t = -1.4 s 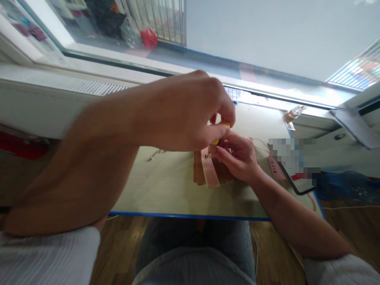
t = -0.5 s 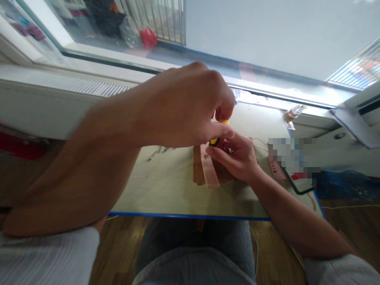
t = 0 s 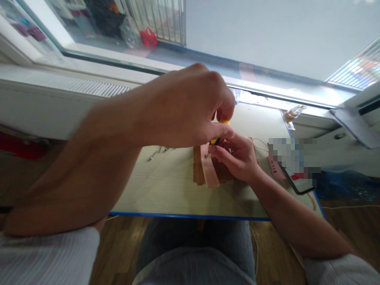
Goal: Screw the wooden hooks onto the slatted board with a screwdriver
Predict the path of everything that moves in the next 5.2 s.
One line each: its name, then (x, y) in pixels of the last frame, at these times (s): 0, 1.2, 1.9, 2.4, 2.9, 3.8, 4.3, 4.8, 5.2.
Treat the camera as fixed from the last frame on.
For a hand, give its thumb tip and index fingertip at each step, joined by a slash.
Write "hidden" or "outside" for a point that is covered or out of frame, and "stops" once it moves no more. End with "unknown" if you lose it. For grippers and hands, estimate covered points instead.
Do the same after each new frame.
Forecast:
left hand: (220, 123)/(217, 131) (231, 131)/(219, 129) (223, 128)/(222, 132) (229, 131)/(219, 129) (228, 123)/(222, 131) (230, 129)/(220, 130) (228, 126)/(222, 132) (227, 128)/(220, 133) (231, 132)/(221, 128)

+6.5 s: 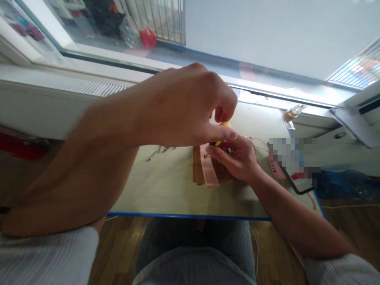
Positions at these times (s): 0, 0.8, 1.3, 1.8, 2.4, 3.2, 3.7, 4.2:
left hand: (230, 129)/(218, 126) (228, 133)/(221, 135) (223, 126)/(218, 131) (232, 133)/(224, 135) (220, 129)/(219, 134) (226, 131)/(226, 139) (231, 132)/(223, 132) (220, 125)/(219, 132)

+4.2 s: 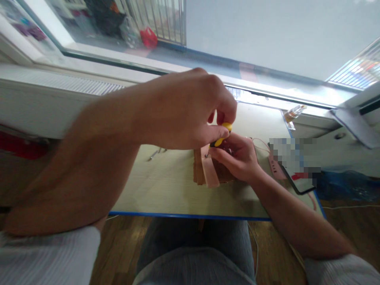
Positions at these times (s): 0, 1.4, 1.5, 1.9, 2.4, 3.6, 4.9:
left hand: (220, 126)/(219, 132) (231, 132)/(220, 130) (231, 131)/(218, 129) (222, 130)/(219, 135) (231, 133)/(220, 131) (224, 130)/(217, 135) (226, 129)/(215, 134)
right hand: (209, 151)/(214, 152) (207, 151)/(220, 153) (206, 151)/(223, 153) (208, 150)/(213, 151) (204, 152)/(222, 153) stops

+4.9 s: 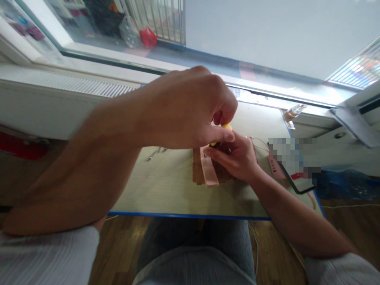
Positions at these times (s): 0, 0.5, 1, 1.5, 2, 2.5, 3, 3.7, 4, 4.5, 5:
left hand: (226, 129)/(215, 134) (215, 125)/(214, 133) (227, 131)/(220, 133) (223, 130)/(216, 135) (221, 130)/(222, 137) (230, 131)/(218, 131) (223, 129)/(217, 130) stops

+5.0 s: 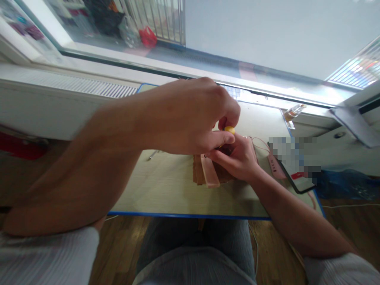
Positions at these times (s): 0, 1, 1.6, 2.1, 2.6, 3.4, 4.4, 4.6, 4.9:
left hand: (221, 130)/(221, 138) (224, 131)/(224, 137) (225, 131)/(222, 134) (224, 131)/(223, 136) (226, 133)/(224, 136) (226, 134)/(224, 135) (227, 135)/(220, 134) (231, 135)/(222, 133) (221, 129)/(221, 136)

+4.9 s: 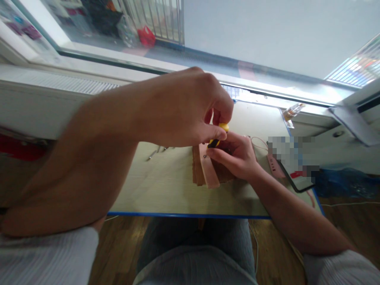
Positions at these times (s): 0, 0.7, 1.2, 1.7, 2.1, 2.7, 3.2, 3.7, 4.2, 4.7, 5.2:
left hand: (220, 128)/(220, 134) (220, 130)/(217, 133) (228, 131)/(221, 130) (231, 143)/(224, 138) (220, 130)/(225, 130) (230, 142)/(221, 139) (232, 140)/(222, 135) (224, 139)/(221, 135) (223, 131)/(223, 132) (232, 139)/(224, 132) (229, 142)/(228, 126)

